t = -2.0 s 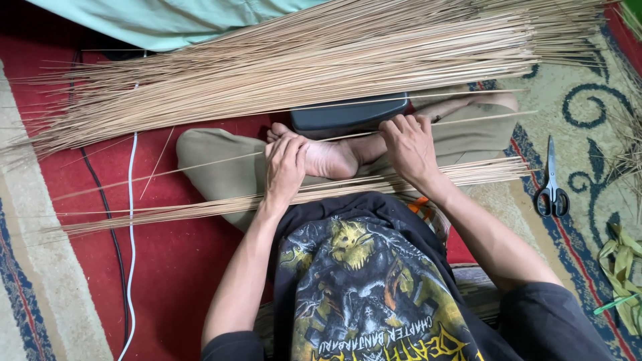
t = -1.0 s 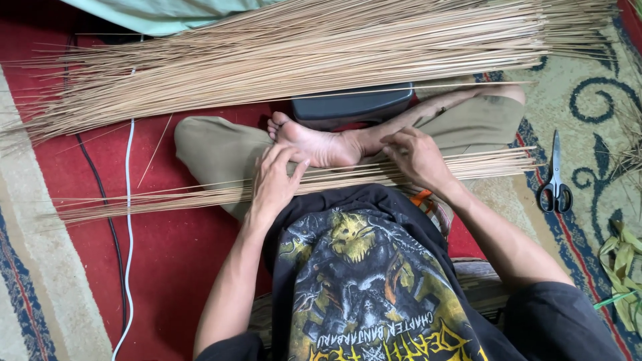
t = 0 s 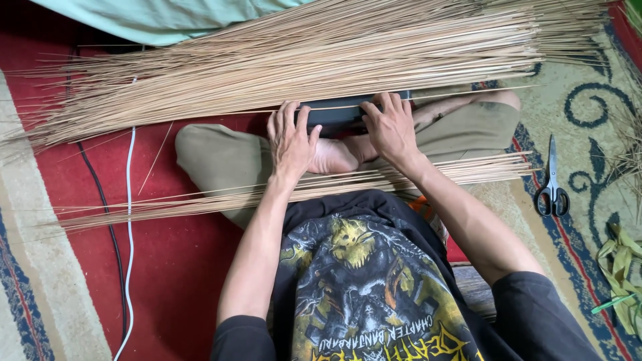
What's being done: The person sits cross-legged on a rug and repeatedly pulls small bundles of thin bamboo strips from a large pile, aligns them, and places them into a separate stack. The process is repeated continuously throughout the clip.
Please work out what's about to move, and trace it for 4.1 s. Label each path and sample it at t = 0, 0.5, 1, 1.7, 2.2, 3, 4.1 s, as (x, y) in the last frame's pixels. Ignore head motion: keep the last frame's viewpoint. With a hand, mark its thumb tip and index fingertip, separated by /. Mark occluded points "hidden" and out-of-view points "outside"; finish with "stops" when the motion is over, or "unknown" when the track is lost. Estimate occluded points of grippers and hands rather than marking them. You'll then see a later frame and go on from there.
thin bamboo strip: (331, 107) (331, 123) (330, 124) (333, 128) (333, 158) hidden hidden
left hand: (320, 126)/(310, 108) (316, 126)/(310, 121) (318, 125)/(312, 122) (314, 130)/(310, 128) (316, 165)/(315, 162) (328, 194)/(326, 181) (320, 137)/(310, 107)
right hand: (364, 117)/(364, 105) (358, 119)/(362, 113) (354, 110)/(353, 111) (390, 146)/(394, 144) (413, 181)/(415, 185) (526, 127)/(534, 131) (371, 117)/(371, 99)

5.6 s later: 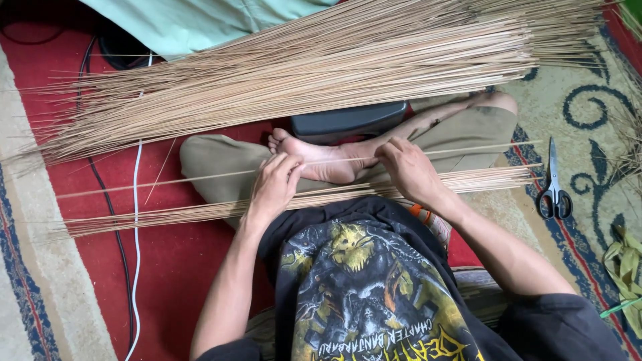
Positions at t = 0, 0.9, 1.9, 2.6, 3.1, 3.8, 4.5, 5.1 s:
left hand: (304, 167)/(303, 163) (348, 103)/(345, 96) (364, 93)/(358, 93) (361, 96)/(360, 94) (362, 96)/(361, 90) (364, 99)/(362, 90) (394, 111)/(395, 101) (346, 124)/(346, 114)
right hand: (381, 158)/(379, 158) (379, 105)/(383, 101) (376, 96)/(378, 96) (377, 95)/(384, 96) (374, 99)/(377, 95) (377, 100)/(382, 100) (541, 119)/(556, 116) (386, 120)/(387, 110)

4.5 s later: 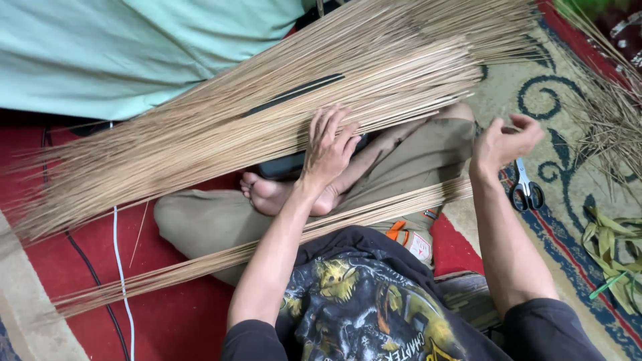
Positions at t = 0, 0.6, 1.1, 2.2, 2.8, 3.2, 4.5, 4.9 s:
small bundle of bamboo strips: (323, 228) (323, 228) (323, 228) (323, 228) (323, 228) (308, 232) (309, 225) (309, 225)
thin bamboo strip: hidden hidden (293, 153) (295, 165) (307, 215) hidden hidden hidden
left hand: (359, 136)/(358, 127) (314, 156)/(312, 146) (277, 167)/(273, 159) (277, 171)/(276, 168) (286, 224)/(286, 220) (299, 245)/(287, 228) (295, 176)/(278, 148) (292, 176)/(277, 147)
right hand: (501, 122)/(515, 117) (354, 145)/(352, 136) (334, 146)/(332, 143) (341, 149)/(344, 150) (385, 192)/(384, 192) (393, 203)/(392, 200) (338, 160)/(336, 132) (343, 156)/(336, 134)

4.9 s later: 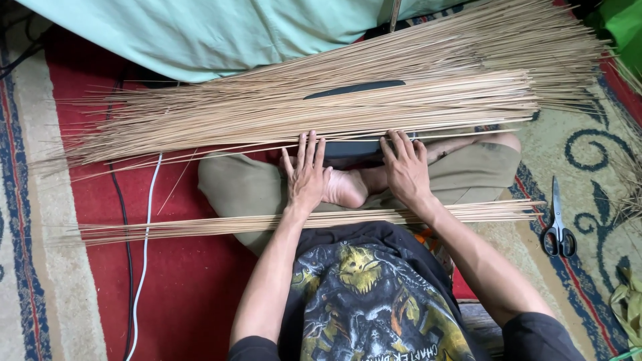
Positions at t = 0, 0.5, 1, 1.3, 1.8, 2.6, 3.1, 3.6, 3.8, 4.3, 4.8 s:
thin bamboo strip: (336, 140) (337, 143) (336, 151) (334, 161) (335, 195) hidden hidden hidden hidden hidden hidden
left hand: (330, 170)/(324, 139) (328, 165)/(326, 142) (324, 158)/(321, 148) (324, 164)/(321, 159) (321, 199)/(323, 195) (318, 219)/(315, 218) (322, 217)/(312, 219) (322, 218)/(314, 221) (322, 218)/(316, 220) (322, 189)/(315, 170) (338, 172)/(330, 141)
right hand: (384, 160)/(382, 138) (388, 152)/(383, 139) (394, 149)/(385, 145) (394, 157)/(390, 155) (395, 197)/(394, 193) (388, 215)/(392, 212) (384, 209)/(393, 211) (385, 211)/(394, 212) (387, 211)/(393, 211) (393, 171)/(395, 158) (383, 160)/(387, 139)

